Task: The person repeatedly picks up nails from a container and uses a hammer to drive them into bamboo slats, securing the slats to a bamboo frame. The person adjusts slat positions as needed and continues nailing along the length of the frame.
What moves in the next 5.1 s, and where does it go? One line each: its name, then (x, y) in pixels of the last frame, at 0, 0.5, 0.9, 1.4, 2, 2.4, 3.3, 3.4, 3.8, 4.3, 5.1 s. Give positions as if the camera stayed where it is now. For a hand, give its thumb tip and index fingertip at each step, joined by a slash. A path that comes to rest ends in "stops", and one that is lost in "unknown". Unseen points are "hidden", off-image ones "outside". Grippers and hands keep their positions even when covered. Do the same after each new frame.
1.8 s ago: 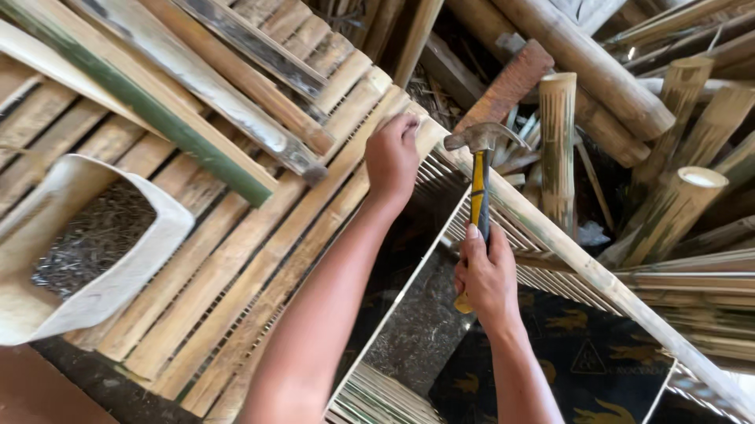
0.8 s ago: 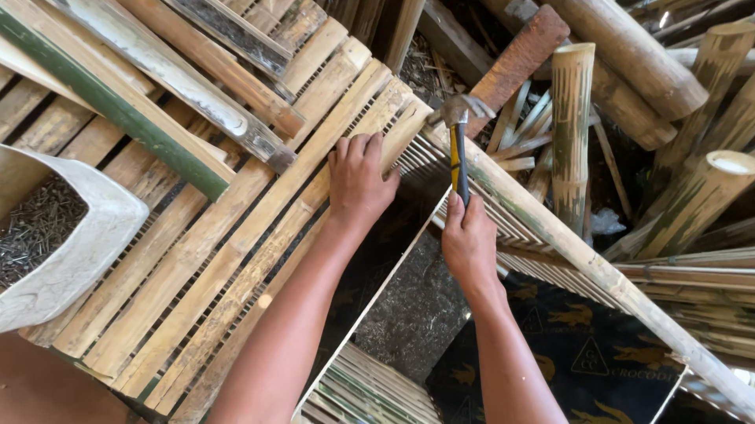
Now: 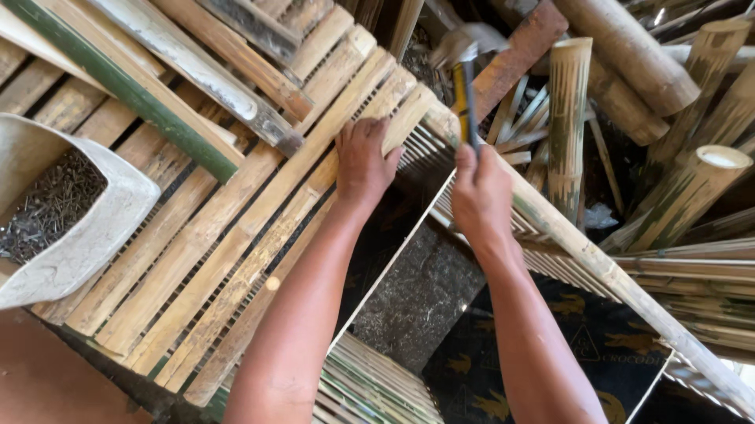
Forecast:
claw hammer with yellow and black handle: (467, 112) (458, 138) (334, 209) (225, 279) (254, 321) (286, 400) (309, 374) (308, 372) (267, 382) (299, 388) (259, 141)
green bamboo slat: (118, 85) (118, 85) (118, 85) (118, 85) (118, 85) (118, 85) (118, 85) (118, 85) (118, 85) (118, 85) (100, 71)
left hand: (401, 151)/(386, 119) (405, 147)/(393, 115) (191, 172)/(185, 157) (123, 191)/(135, 191) (56, 204)/(46, 210) (201, 376)/(193, 364) (241, 357)/(212, 350) (239, 360)/(214, 353) (234, 360)/(210, 355) (162, 374)/(152, 358) (139, 193)/(119, 175)
right hand: (461, 148)/(459, 167) (458, 161)/(464, 171) (333, 260)/(332, 256) (218, 334)/(229, 319) (254, 376)/(263, 356) outside/(306, 412) (326, 414)/(342, 414) (332, 420)/(346, 422) outside (311, 418)/(318, 403) (249, 170)/(273, 148)

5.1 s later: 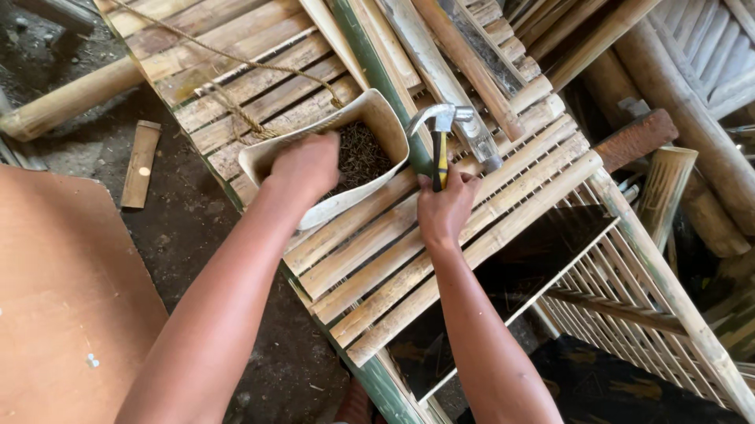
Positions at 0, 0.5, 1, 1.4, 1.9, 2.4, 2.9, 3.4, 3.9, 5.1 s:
claw hammer with yellow and black handle: (440, 159) (465, 230) (487, 332) (546, 327) (615, 196) (609, 198) (611, 199) (646, 263) outside (443, 287)
green bamboo slat: (375, 77) (391, 111) (471, 181) (547, 236) (509, 276) (495, 287) (475, 298) (483, 295) (475, 294) (525, 294)
left hand: (344, 173)/(331, 155) (315, 162)/(319, 176) (442, 218)/(437, 220) (438, 291)/(434, 288) (419, 327)/(419, 322) (453, 294)/(450, 291) (594, 170)/(591, 166) (594, 192)/(595, 190) (574, 196)/(588, 181) (331, 169)/(336, 160)
right hand: (424, 179)/(446, 167) (436, 230)/(440, 223) (446, 329)/(450, 318) (523, 316)/(527, 303) (593, 192)/(603, 184) (585, 191)/(594, 180) (589, 193)/(598, 179) (645, 289)/(624, 295) (718, 292)/(685, 288) (442, 327)/(427, 336)

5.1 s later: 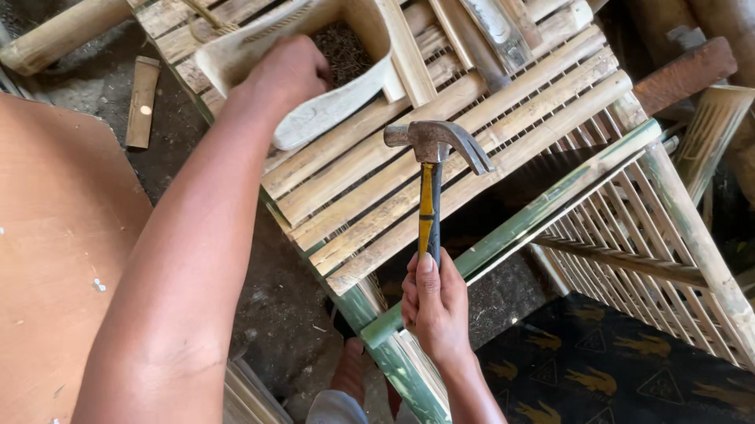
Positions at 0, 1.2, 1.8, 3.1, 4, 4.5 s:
claw hammer with yellow and black handle: (429, 218) (443, 350) (438, 348) (461, 201) (534, 104) (560, 221)
weathered gray mottled bamboo slat: (493, 29) (493, 29) (493, 29) (493, 29) outside (408, 94)
left hand: (318, 93)/(325, 84) (382, 309)/(382, 303) (379, 309)/(375, 299) (386, 147)/(374, 104) (373, 114)/(369, 84) (433, 118)/(426, 107)
right hand: (425, 259)/(411, 270) (451, 385)/(458, 394) (447, 382)/(460, 385) (439, 223)/(447, 225) (497, 114)/(502, 118) (532, 240)/(530, 230)

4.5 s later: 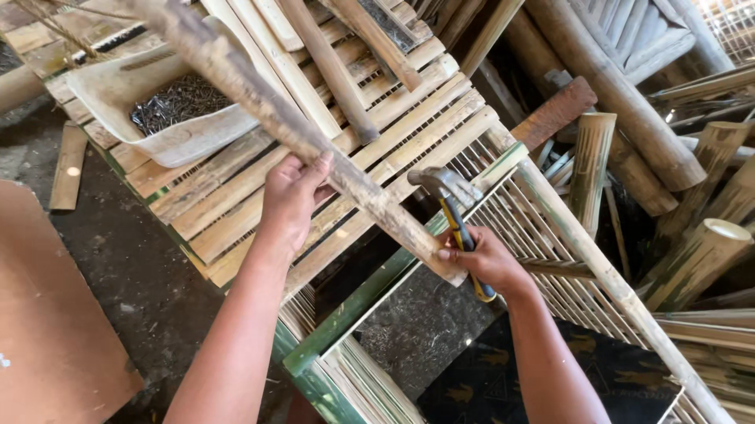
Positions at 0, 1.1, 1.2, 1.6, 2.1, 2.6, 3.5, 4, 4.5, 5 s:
claw hammer with yellow and black handle: (461, 233) (526, 127) (526, 127) (410, 190) (310, 187) (306, 170) (515, 179) (549, 178) (528, 193) (551, 184)
weathered gray mottled bamboo slat: (301, 135) (404, 223) (404, 223) (406, 231) (406, 231) (406, 231) (406, 231) (395, 221) (403, 231) (403, 235)
left hand: (328, 154)/(326, 146) (308, 329)/(292, 306) (310, 331)/(292, 309) (218, 171)/(221, 161) (235, 118)/(230, 115) (224, 95)/(226, 101) (455, 148)/(451, 149) (486, 142)/(486, 141) (474, 173)/(461, 148) (474, 175)/(460, 152)
right hand: (440, 253)/(440, 245) (506, 131)/(512, 127) (504, 132)/(513, 126) (394, 203)/(404, 176) (297, 227)/(302, 220) (297, 204)/(299, 199) (502, 207)/(494, 199) (537, 206)/(523, 215) (521, 216)/(509, 232) (532, 187)/(518, 210)

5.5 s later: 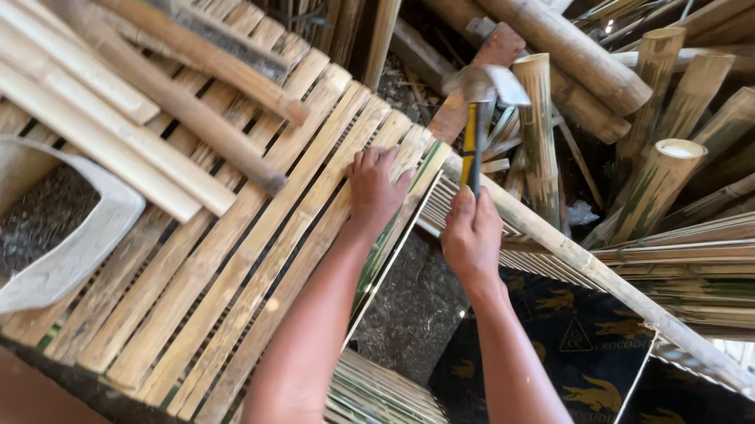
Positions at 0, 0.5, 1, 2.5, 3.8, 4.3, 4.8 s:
claw hammer with yellow and black handle: (473, 153) (209, 257) (209, 271) (336, 412) outside outside (246, 380)
weathered gray mottled bamboo slat: (356, 253) (336, 269) stops
left hand: (409, 176)/(395, 152) (127, 217)/(121, 191) (102, 210)/(98, 214) (269, 398)/(258, 393) outside outside/(203, 407) (111, 265)/(107, 248)
right hand: (462, 184)/(452, 203) (234, 290)/(241, 307) (232, 303)/(235, 317) outside outside outside outside

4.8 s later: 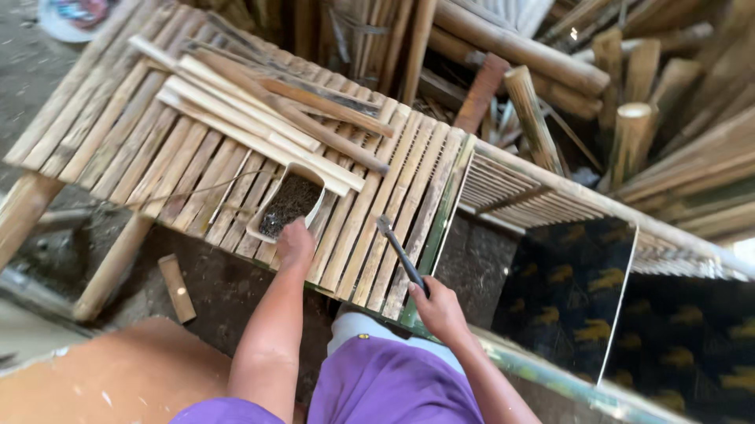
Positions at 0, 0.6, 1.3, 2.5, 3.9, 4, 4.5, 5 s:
claw hammer with yellow and black handle: (405, 259) (401, 235) (397, 235) (397, 235) (397, 235) (397, 235) (410, 235) (482, 233)
white plastic nail container with rope handle: (289, 204) (362, 257) (362, 245) stops
brown bamboo slat with dark end: (295, 114) (295, 114) (291, 117) hidden hidden hidden (327, 152) (410, 156)
bundle of loose bamboo slats: (265, 114) (265, 114) (269, 121) (298, 20) (331, 132) (338, 130) (350, 138) (350, 138)
left hand: (314, 226)/(306, 220) (370, 276)/(369, 281) (295, 149)/(276, 153) (319, 59)/(293, 39) (356, 151)/(337, 156) (350, 157)/(335, 163) (349, 154)/(337, 156) (415, 178)/(407, 167)
right hand: (412, 284)/(420, 290) (406, 255)/(415, 250) (305, 105)/(324, 79) (307, 80)/(305, 55) (376, 133)/(380, 118) (395, 179)/(397, 176) (413, 254)/(420, 245) (465, 239)/(463, 229)

